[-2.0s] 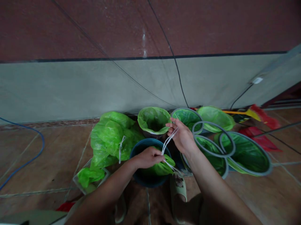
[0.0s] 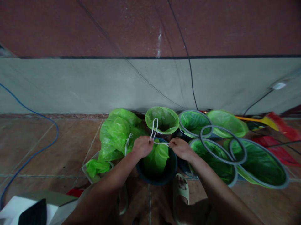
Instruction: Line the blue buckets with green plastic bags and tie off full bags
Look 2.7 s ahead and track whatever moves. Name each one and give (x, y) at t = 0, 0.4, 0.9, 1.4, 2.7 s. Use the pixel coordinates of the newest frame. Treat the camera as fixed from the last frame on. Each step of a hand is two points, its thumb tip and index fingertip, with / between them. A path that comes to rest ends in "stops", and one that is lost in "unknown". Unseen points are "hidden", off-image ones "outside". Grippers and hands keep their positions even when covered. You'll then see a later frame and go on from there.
left hand: (152, 141)/(153, 145) (156, 137)/(153, 142) (165, 148)/(164, 146) (166, 143)/(164, 145) (162, 142)/(164, 140)
right hand: (170, 144)/(169, 147) (167, 137)/(169, 141) (163, 140)/(167, 147) (169, 132)/(162, 141) (162, 142)/(164, 146)

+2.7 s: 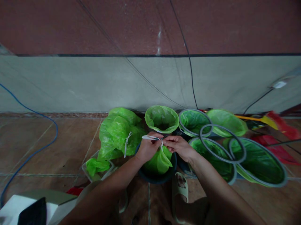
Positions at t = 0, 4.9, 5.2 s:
filled green bag with white drawstring: (159, 161) (78, 141) (78, 141)
empty green plastic bag: (97, 166) hidden (54, 149)
left hand: (162, 141)/(164, 139) (110, 123)/(116, 123) (106, 124)/(105, 119)

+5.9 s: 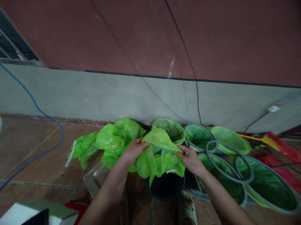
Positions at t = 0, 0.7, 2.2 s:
empty green plastic bag: (159, 156) (157, 152) (164, 146)
left hand: (150, 144)/(151, 145) (139, 136)/(138, 123) (135, 133)/(133, 129)
right hand: (174, 153)/(173, 151) (183, 155)/(185, 141) (220, 145)/(221, 145)

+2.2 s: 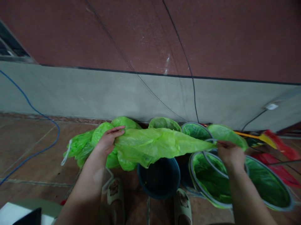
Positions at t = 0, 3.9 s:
empty green plastic bag: (158, 145) (184, 143)
left hand: (126, 132)/(125, 128) (146, 134)/(147, 132)
right hand: (214, 143)/(215, 143) (223, 136)/(226, 131)

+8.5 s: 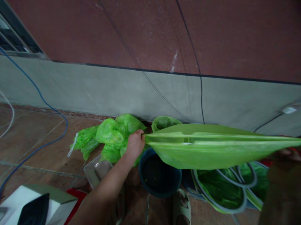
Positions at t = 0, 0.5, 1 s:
empty green plastic bag: (207, 146) (203, 148) (193, 151)

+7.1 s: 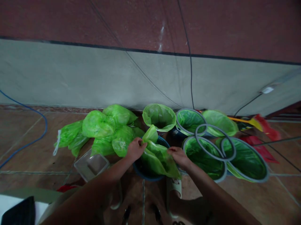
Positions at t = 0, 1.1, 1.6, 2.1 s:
left hand: (145, 144)/(143, 142) (146, 148)/(146, 145) (145, 175)/(147, 176) (150, 148)/(150, 143)
right hand: (167, 151)/(166, 153) (167, 150)/(167, 140) (172, 147)/(172, 150) (170, 146)/(173, 138)

